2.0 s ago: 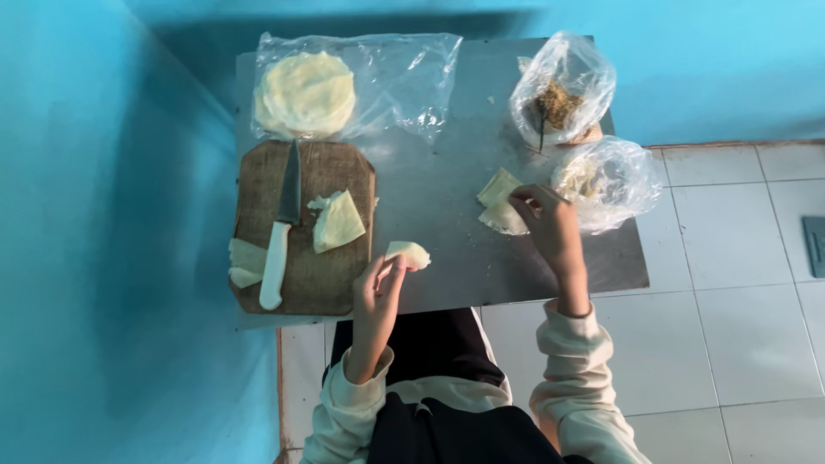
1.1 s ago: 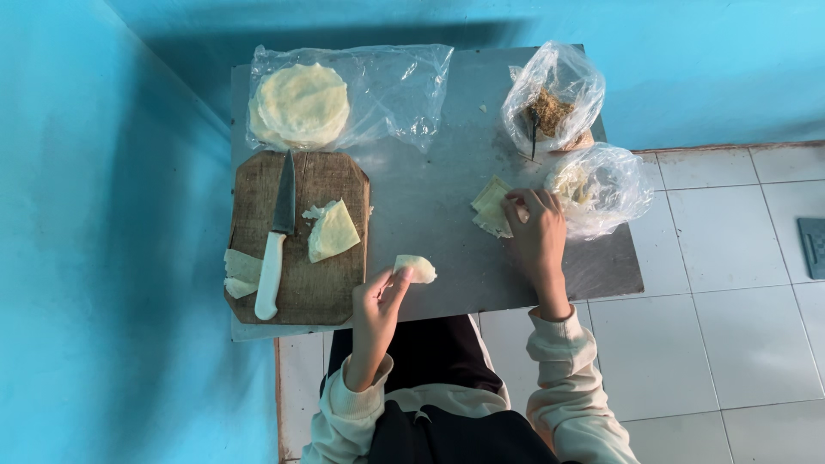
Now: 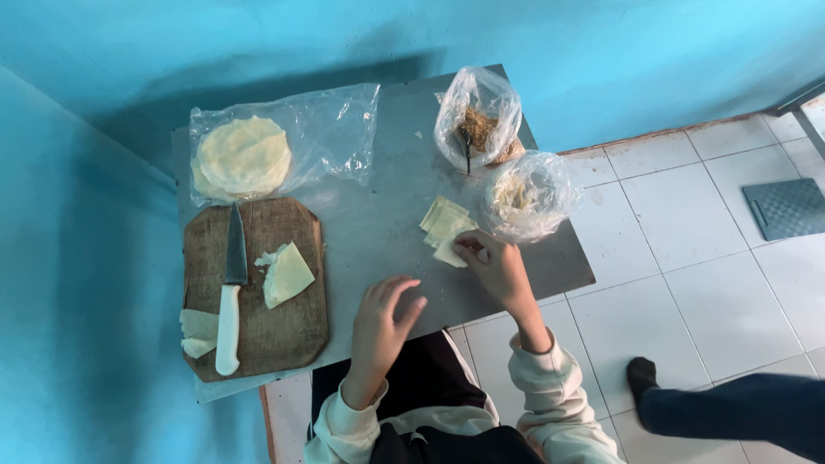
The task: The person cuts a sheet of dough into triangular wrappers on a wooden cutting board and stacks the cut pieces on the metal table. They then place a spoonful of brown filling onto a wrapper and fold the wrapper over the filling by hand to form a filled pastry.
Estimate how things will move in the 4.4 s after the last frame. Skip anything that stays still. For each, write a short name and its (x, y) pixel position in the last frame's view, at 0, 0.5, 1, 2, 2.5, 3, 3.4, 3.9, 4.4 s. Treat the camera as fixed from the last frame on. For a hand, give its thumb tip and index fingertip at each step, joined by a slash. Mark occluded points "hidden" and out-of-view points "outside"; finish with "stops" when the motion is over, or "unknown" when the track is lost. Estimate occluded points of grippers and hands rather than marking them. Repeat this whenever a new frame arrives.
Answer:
triangular dough wrapper: (455, 249) (444, 236) stops
left hand: (425, 302)/(414, 278) (428, 321)/(439, 288) (426, 321)/(434, 289) (425, 324)/(431, 292) (420, 339)/(421, 298) (279, 305)/(267, 283) (277, 311)/(267, 296) (279, 303)/(269, 287) (269, 303)/(263, 285)
right hand: (457, 249)/(460, 239) (455, 233)/(459, 227) (452, 233)/(456, 227) (448, 233)/(453, 225) (444, 233)/(446, 220) (322, 298)/(317, 282) (298, 305)/(294, 285) (294, 294)/(293, 285) (298, 286)/(300, 279)

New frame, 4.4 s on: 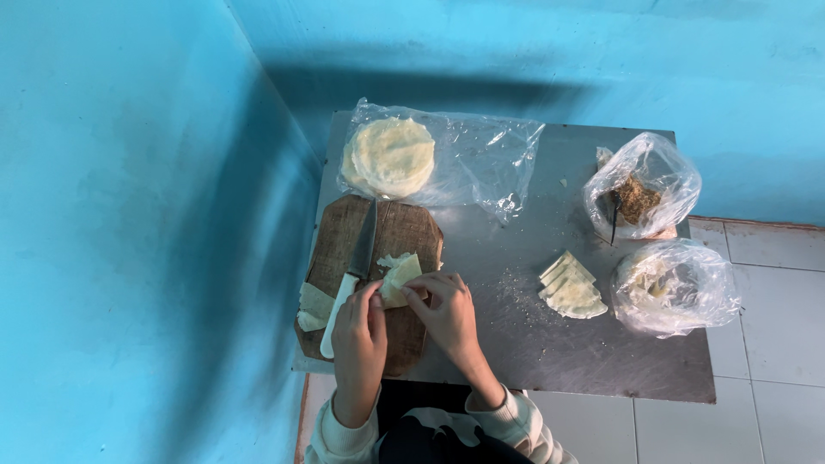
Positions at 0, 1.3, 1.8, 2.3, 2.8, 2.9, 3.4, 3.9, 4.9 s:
triangular dough wrapper: hidden (431, 277) (455, 293) (527, 333) (569, 321) (568, 319) (568, 318) (566, 318) (570, 324)
left hand: (378, 301)/(378, 282) (388, 289)/(413, 274) (433, 291)/(444, 270) (504, 321)/(510, 311) (544, 322)/(537, 290) (543, 318)/(536, 288) (543, 320)/(533, 278) (541, 320)/(532, 280) (392, 294)/(371, 278)
right hand: (407, 293)/(410, 286) (431, 289)/(432, 275) (470, 322)/(477, 301) (527, 335)/(525, 327) (567, 321)/(573, 313) (568, 318)/(574, 312) (568, 315)/(574, 311) (568, 316)/(574, 311) (557, 332)/(563, 324)

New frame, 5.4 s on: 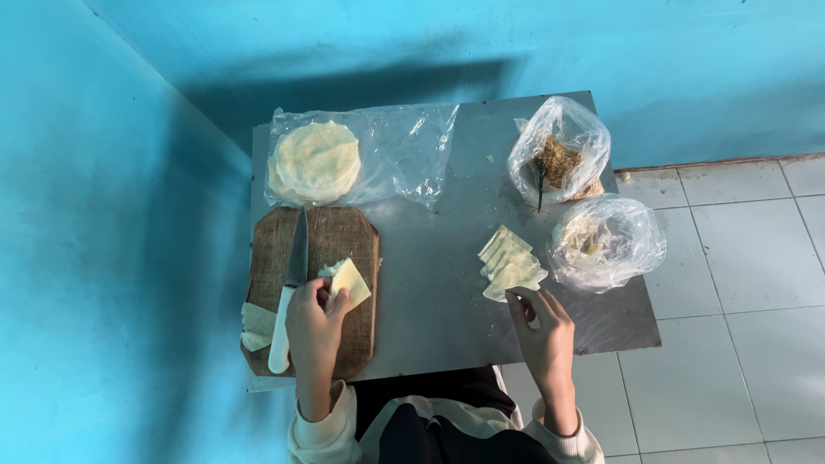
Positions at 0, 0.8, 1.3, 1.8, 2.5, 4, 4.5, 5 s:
stack of triangular dough wrappers: (348, 284) (428, 283) (445, 300) (447, 293) (441, 291) (452, 291) stops
left hand: (344, 290)/(327, 284) (424, 301)/(387, 258) (411, 287)/(446, 280) (424, 296)/(449, 292) (410, 294)/(438, 284) (426, 299)/(450, 296) (426, 301)/(449, 295) (431, 306)/(450, 298)
right hand: (510, 298)/(514, 290) (436, 299)/(433, 287) (459, 302)/(449, 293) (459, 295)/(467, 275) (461, 298)/(470, 279) (432, 316)/(441, 308) (439, 314)/(443, 306) (441, 315)/(443, 305)

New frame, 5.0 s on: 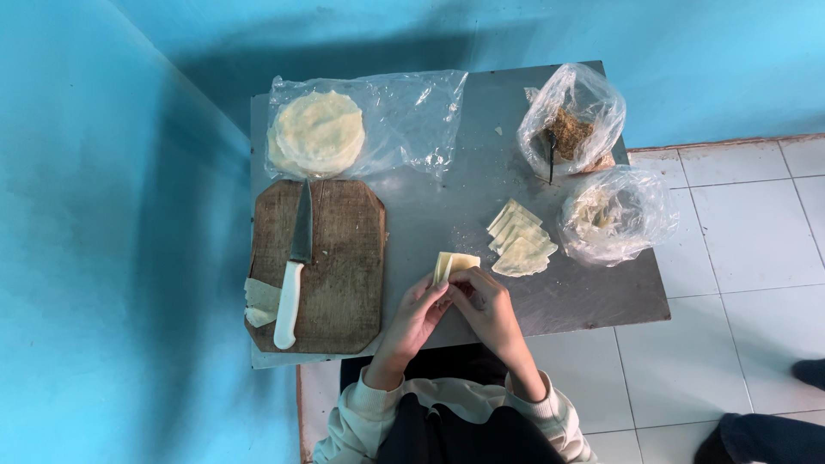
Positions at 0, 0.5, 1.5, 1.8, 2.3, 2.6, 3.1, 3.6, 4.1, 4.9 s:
triangular dough wrapper: hidden (466, 269) (522, 261) (520, 261) (518, 259) (519, 258) (511, 265) (517, 270) stops
right hand: (448, 290)/(450, 280) (456, 292)/(458, 284) (530, 279)/(541, 280) (546, 267)/(551, 262) (539, 264)/(547, 254) (539, 264)/(547, 256) (526, 273)/(532, 264) (541, 267)/(547, 260) (546, 273)/(551, 267) (547, 272)/(552, 265)

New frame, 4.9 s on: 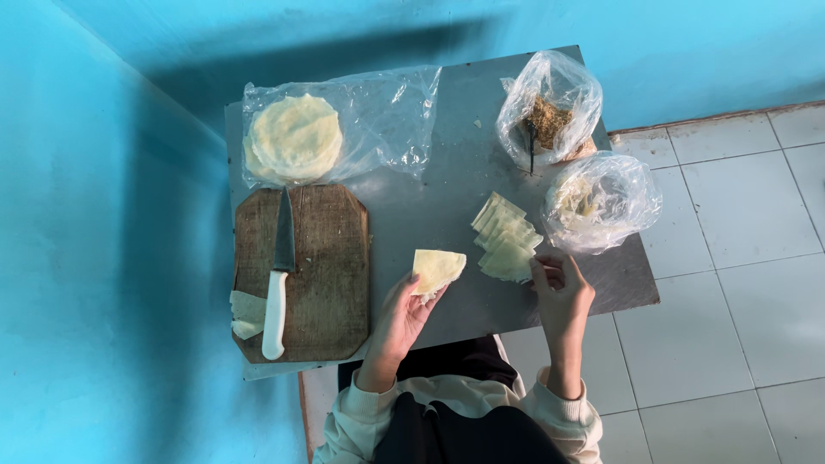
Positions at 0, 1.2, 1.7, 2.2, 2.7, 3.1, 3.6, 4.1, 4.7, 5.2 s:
stack of triangular dough wrappers: (437, 269) (438, 270) (441, 267) (442, 266) (444, 273) (452, 271) (455, 276) (458, 278) (459, 273) (461, 248)
triangular dough wrapper: hidden hidden hidden hidden (450, 276) (465, 273) (484, 271) (480, 269) (492, 250) (496, 269)
left hand: (413, 277)/(432, 266) (412, 277)/(431, 269) (410, 274)/(432, 274) (414, 278)/(434, 274) (426, 288)/(441, 272) (443, 277)/(458, 268) (452, 283)/(460, 266) (446, 276)/(463, 271) (443, 273)/(441, 243) (461, 266)/(475, 256)
right hand: (536, 262)/(540, 255) (464, 290)/(469, 279) (418, 297)/(433, 285) (429, 296)/(434, 285) (451, 299)/(455, 284) (470, 298)/(472, 283) (480, 279)/(483, 255) (473, 281)/(476, 269) (510, 240)/(504, 233) (512, 269)/(506, 253)

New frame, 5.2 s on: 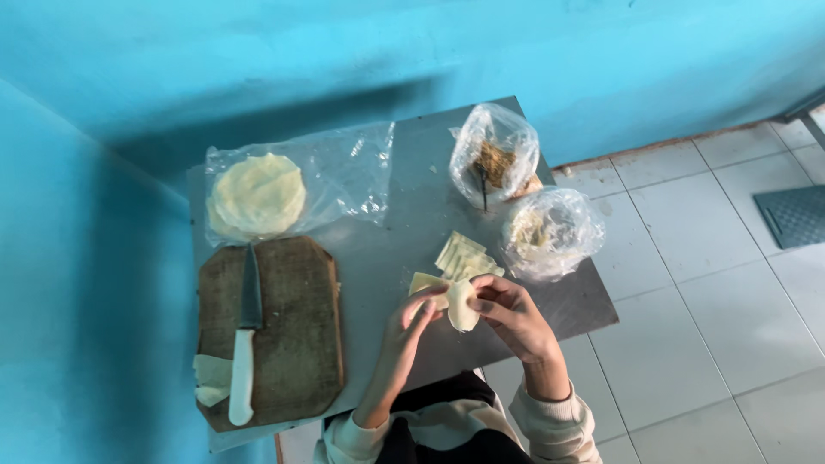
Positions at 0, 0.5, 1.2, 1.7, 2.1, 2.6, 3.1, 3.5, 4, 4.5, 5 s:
stack of triangular dough wrappers: (427, 289) (432, 335) (440, 320) (438, 309) (439, 307) (440, 307) (440, 306) (415, 307) (424, 305) (416, 296) (416, 291)
triangular dough wrapper: (463, 305) (473, 325) (481, 318) (475, 309) (476, 307) (477, 306) (477, 305) (475, 307) (474, 305) (491, 303) (491, 303)
left hand: (428, 307)/(441, 295) (453, 334)/(447, 328) (457, 324)/(452, 317) (453, 313)/(447, 311) (456, 314)/(446, 311) (458, 316)/(448, 313) (457, 316)/(447, 312) (416, 318)/(420, 300) (405, 315)/(419, 288) (386, 302)/(392, 270) (398, 307)/(394, 272)
right hand: (478, 304)/(471, 289) (483, 329)/(493, 324) (488, 315)/(490, 307) (484, 301)/(489, 294) (481, 296)/(488, 289) (482, 295)/(489, 290) (481, 294)/(488, 287) (484, 296)/(486, 286) (483, 298)/(483, 289) (422, 332)/(422, 318) (409, 319)/(416, 303)

